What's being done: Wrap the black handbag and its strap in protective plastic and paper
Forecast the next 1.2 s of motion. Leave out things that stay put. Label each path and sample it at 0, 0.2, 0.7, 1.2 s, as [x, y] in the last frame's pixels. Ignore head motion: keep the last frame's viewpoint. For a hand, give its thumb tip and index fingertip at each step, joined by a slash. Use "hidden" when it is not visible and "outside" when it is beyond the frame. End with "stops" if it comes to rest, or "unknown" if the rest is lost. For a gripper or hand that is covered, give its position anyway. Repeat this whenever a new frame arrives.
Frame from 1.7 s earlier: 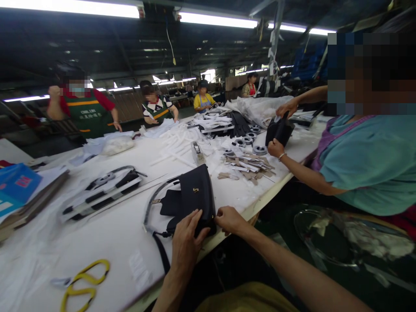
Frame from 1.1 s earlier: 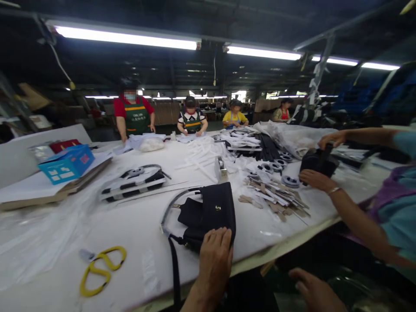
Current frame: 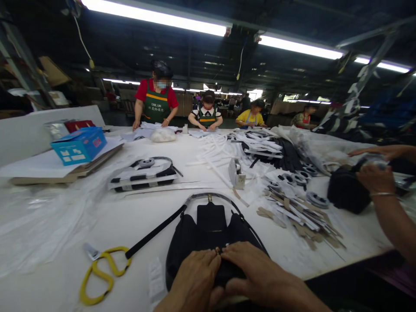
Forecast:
left hand: [218, 294]/[223, 260] [218, 292]/[222, 258] [216, 242]/[220, 240] [215, 237]/[212, 242]
right hand: [228, 290]/[218, 263] [235, 218]/[231, 212] [290, 265]/[286, 258] [285, 262]/[278, 246]

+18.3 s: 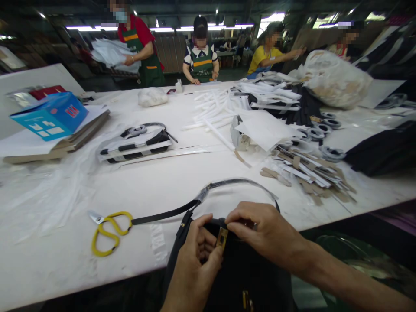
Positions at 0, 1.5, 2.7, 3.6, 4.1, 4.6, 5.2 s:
black handbag with strap: [233, 273] [225, 276] [224, 277] [225, 275] [229, 274] [233, 278] [237, 247]
left hand: [222, 241]/[209, 218] [236, 260]/[235, 225] [236, 256]/[232, 219] [230, 238]/[234, 225] [223, 238]/[232, 227] [223, 245]/[235, 233] [221, 188]/[218, 193]
right hand: [231, 227]/[226, 231] [246, 247]/[245, 249] [237, 234]/[237, 248] [253, 237]/[252, 248] [277, 283]/[271, 280] unknown

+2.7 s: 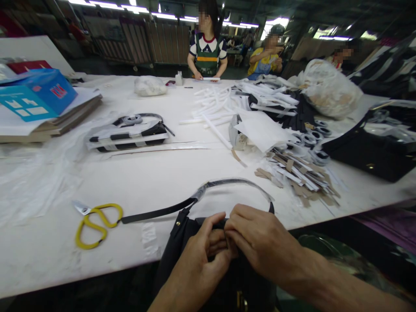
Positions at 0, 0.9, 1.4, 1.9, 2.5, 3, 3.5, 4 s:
black handbag with strap: [218, 273] [220, 272] [222, 270] [226, 274] [233, 244] [228, 232] [233, 245] [235, 241]
left hand: [230, 253]/[228, 216] [225, 235]/[230, 222] [218, 235]/[227, 224] [218, 241]/[230, 230] [220, 185]/[216, 189] [214, 182]/[211, 182] [221, 196]/[220, 191] [218, 190]/[216, 188]
right hand: [232, 231]/[232, 244] [251, 235]/[248, 246] [271, 279]/[263, 276] unknown

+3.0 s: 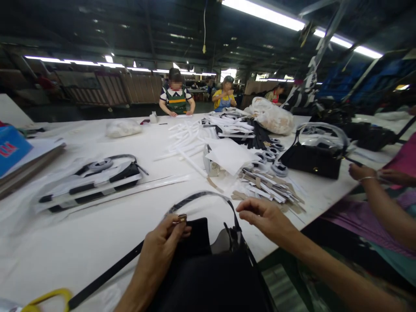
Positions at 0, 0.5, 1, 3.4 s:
black handbag with strap: [205, 279] [208, 296] [210, 289] [182, 250]
left hand: [185, 222]/[185, 222] [193, 237]/[193, 231] [190, 231]/[190, 228] [177, 259]/[181, 261]
right hand: [238, 213]/[237, 214] [257, 266]/[238, 277] [256, 243]/[247, 255] [235, 170]/[232, 165]

